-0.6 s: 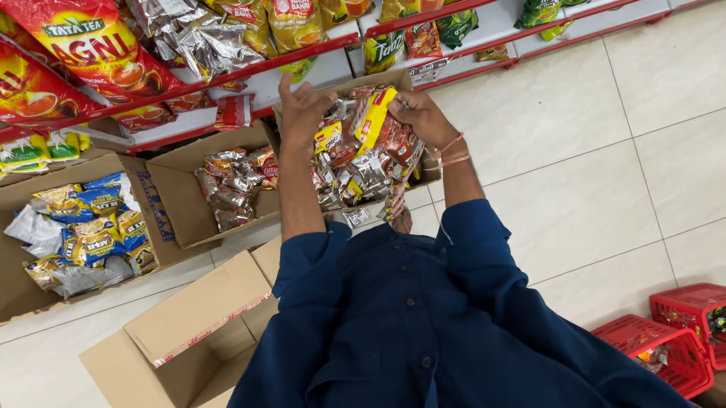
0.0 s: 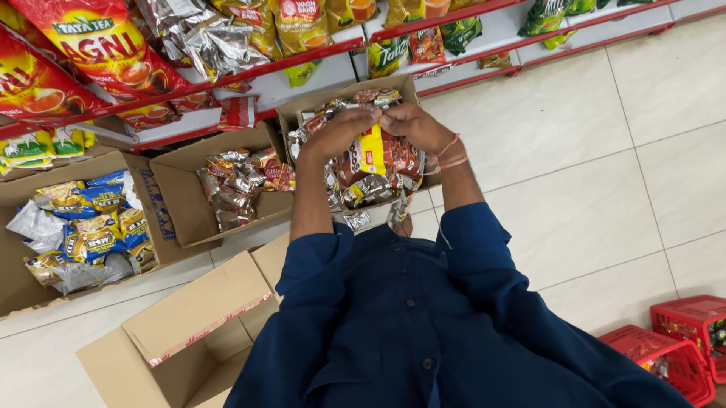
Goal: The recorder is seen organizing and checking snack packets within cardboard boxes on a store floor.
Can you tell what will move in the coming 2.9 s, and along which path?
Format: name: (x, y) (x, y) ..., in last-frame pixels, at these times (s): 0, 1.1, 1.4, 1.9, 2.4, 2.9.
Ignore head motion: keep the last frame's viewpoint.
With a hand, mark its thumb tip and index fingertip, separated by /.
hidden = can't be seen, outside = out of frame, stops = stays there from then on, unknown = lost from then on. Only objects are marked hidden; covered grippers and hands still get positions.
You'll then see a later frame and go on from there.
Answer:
brown and yellow snack packet strip: (374, 156) (375, 173) (377, 178) (372, 178) (370, 171) (375, 166)
left hand: (378, 114)/(379, 123) (387, 165)/(384, 161) (383, 172)/(360, 168) (379, 173)/(370, 166) (378, 165)/(378, 161) (376, 154)/(375, 149)
right hand: (380, 119)/(389, 133) (381, 141)/(401, 147) (380, 157)/(397, 157) (385, 163)/(386, 161) (384, 158)/(377, 156) (386, 149)/(384, 147)

